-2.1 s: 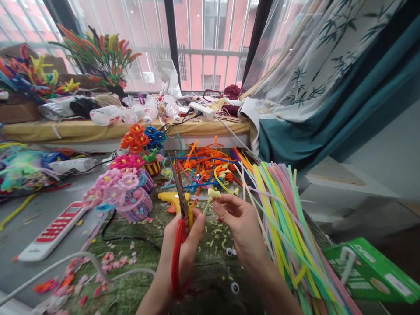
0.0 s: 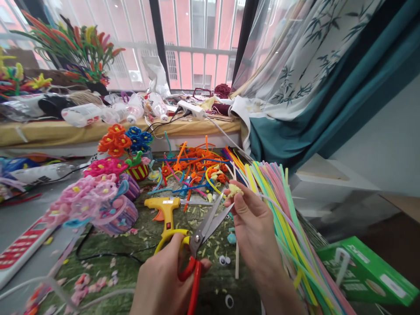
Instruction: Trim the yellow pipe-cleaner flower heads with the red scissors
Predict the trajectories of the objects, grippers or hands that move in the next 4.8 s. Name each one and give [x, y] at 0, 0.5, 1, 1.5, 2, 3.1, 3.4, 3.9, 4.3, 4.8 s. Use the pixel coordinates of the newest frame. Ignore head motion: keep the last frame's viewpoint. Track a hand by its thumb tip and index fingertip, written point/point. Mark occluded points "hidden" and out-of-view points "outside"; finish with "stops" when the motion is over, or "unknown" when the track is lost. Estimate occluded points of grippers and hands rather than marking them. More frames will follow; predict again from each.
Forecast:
left hand: [195, 258]/[186, 256] [196, 252]/[182, 262] [197, 251]/[182, 268] [197, 253]/[182, 268] [197, 251]/[185, 262] [198, 251]/[186, 263] [198, 251]/[187, 262] [195, 253]/[182, 269] [194, 255]/[180, 272] [195, 255]/[180, 273]

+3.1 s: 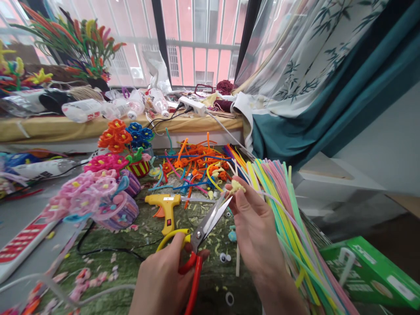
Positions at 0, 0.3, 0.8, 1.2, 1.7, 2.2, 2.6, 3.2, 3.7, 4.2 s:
left hand: [198, 248]/[187, 260] [198, 248]/[187, 258] [195, 250]/[183, 265] [194, 252]/[181, 269] [195, 252]/[180, 269] [196, 250]/[179, 269] [195, 246]/[182, 262] [189, 254]/[183, 251] [203, 253]/[189, 268] [197, 247]/[186, 264]

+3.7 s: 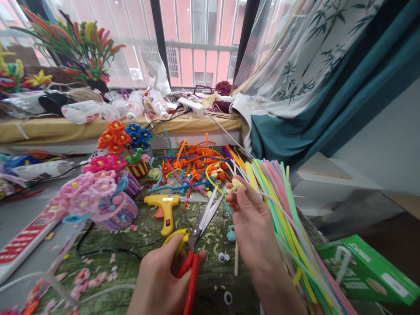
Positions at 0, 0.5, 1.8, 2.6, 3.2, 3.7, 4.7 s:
red and yellow scissors: [195, 235] [197, 234] [195, 234] [196, 234] [189, 231] [172, 225] [177, 228]
pale yellow pipe-cleaner flower head: [237, 186] [234, 186] [234, 186] [233, 187] [230, 187] [204, 202] [210, 200]
left hand: [202, 253]/[188, 267] [195, 246]/[185, 264] [197, 248]/[186, 250] [194, 250]/[183, 262] [195, 243]/[183, 257] [194, 218]/[191, 241] [197, 224]/[194, 240]
right hand: [238, 188]/[237, 180] [235, 189]/[235, 181] [235, 188]/[233, 182] [234, 189]/[234, 182] [230, 190]/[231, 183] [200, 204]/[199, 198] [207, 202]/[205, 196]

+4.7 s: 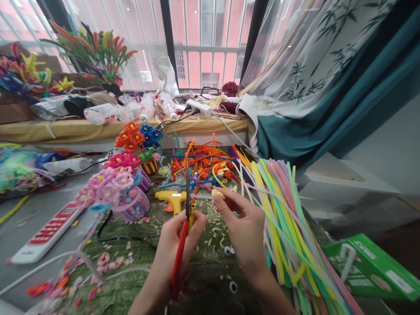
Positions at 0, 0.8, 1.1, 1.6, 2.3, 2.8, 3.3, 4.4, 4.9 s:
red and yellow scissors: [187, 219] [176, 219] [177, 219] [183, 218] [183, 227] [192, 235] stops
pale yellow pipe-cleaner flower head: [217, 194] [211, 194] [209, 193] [217, 189] [233, 181] stops
left hand: [206, 215]/[202, 231] [199, 210]/[196, 225] [199, 212]/[194, 229] [197, 214]/[197, 229] [187, 241]/[179, 241] [192, 247]/[187, 247] stops
right hand: [214, 196]/[213, 191] [202, 205]/[205, 206] [201, 207]/[205, 206] [208, 198]/[210, 202] [226, 190]/[226, 194] [227, 192]/[225, 193] [224, 193]/[222, 196] stops

